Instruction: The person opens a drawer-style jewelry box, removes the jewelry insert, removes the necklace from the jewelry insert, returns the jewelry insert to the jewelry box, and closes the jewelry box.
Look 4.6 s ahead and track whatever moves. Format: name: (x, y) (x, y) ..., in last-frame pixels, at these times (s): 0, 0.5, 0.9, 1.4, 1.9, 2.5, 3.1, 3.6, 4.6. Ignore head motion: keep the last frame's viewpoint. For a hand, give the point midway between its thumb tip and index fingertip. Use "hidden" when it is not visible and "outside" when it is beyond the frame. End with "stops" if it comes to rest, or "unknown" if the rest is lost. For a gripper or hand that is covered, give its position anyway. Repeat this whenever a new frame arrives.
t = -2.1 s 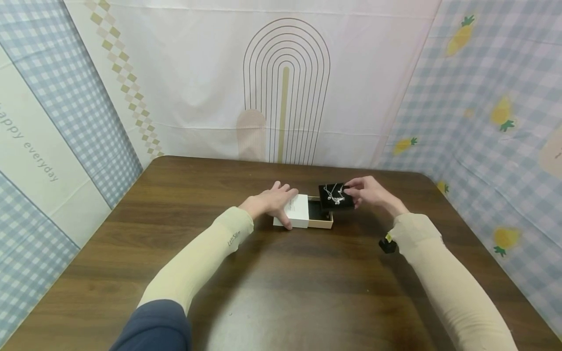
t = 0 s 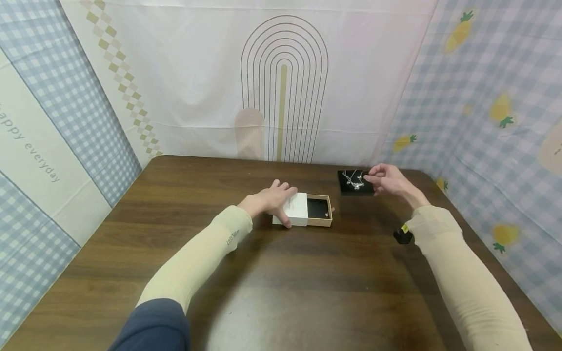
left hand: (296, 209) (296, 210) (296, 209) (296, 210) (296, 209) (301, 205) (322, 183) (336, 175) (350, 181)

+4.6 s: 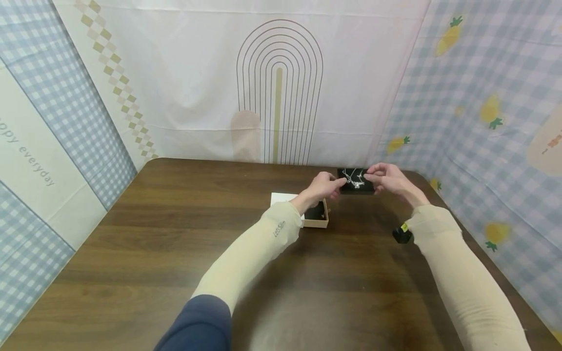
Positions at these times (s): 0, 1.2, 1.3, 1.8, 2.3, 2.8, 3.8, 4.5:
left hand: (345, 182) (350, 185) (351, 185) (352, 186) (355, 188) (354, 188) (350, 190) (349, 190)

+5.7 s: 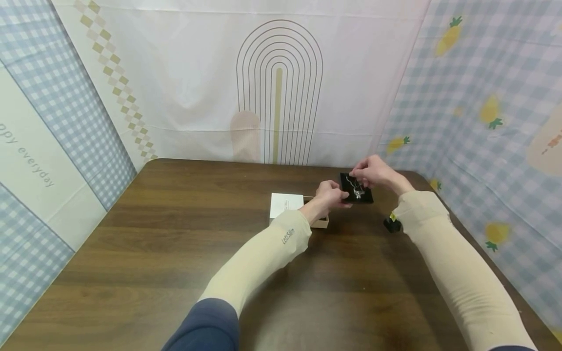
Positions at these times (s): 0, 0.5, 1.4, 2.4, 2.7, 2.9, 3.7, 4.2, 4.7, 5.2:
silver pendant necklace: (357, 189) (358, 190) (360, 191) (358, 192) (359, 191) (357, 190) (360, 185) (361, 183) stops
right hand: (354, 175) (355, 170) (358, 167) (362, 163) (364, 160) (365, 158) (369, 154) (371, 151) (372, 148) (375, 148)

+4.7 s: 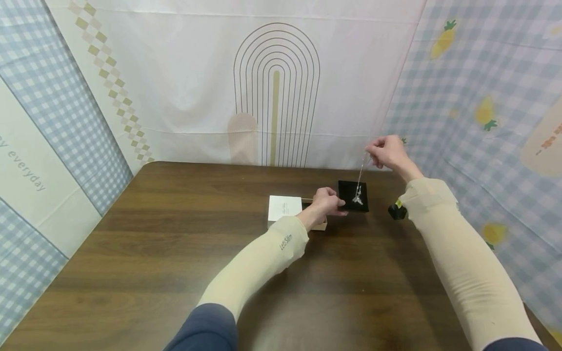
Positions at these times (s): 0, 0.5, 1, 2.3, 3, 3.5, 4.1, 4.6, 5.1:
silver pendant necklace: (359, 183) (361, 182) (362, 181) (369, 178) (374, 173) (372, 165) (381, 166) (384, 175) (382, 175)
right hand: (369, 150) (372, 149) (376, 147) (384, 141) (389, 139) (392, 136) (394, 141) (398, 142) (402, 144)

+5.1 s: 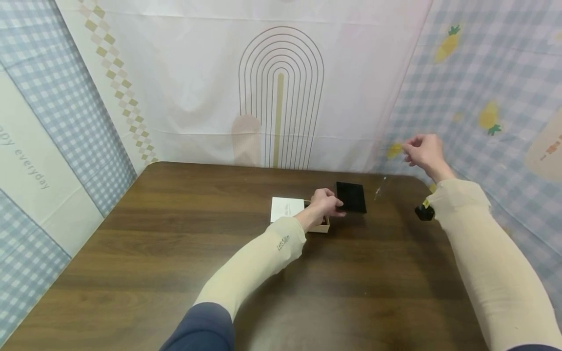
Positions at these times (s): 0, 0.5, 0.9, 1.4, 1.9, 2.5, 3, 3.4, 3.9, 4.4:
silver pendant necklace: (385, 177) (390, 177) (387, 185) (387, 183) (386, 189) (384, 194) (383, 197) stops
right hand: (405, 147) (404, 153) (404, 157) (403, 160) (402, 163) (402, 167) (402, 170) (400, 174) (397, 177) (394, 180)

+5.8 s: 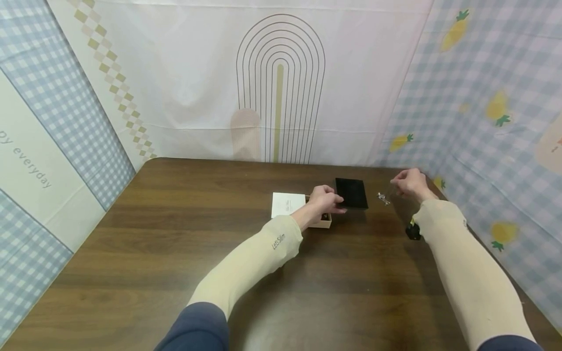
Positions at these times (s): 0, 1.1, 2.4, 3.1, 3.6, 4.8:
black square jewelry insert: (351, 193) (352, 193) (352, 192) (352, 192) (351, 189) (354, 181)
left hand: (342, 197) (343, 198) (342, 196) (343, 195) (342, 193) (344, 185)
right hand: (395, 183) (392, 188) (391, 193) (392, 189) (387, 173) (366, 181)

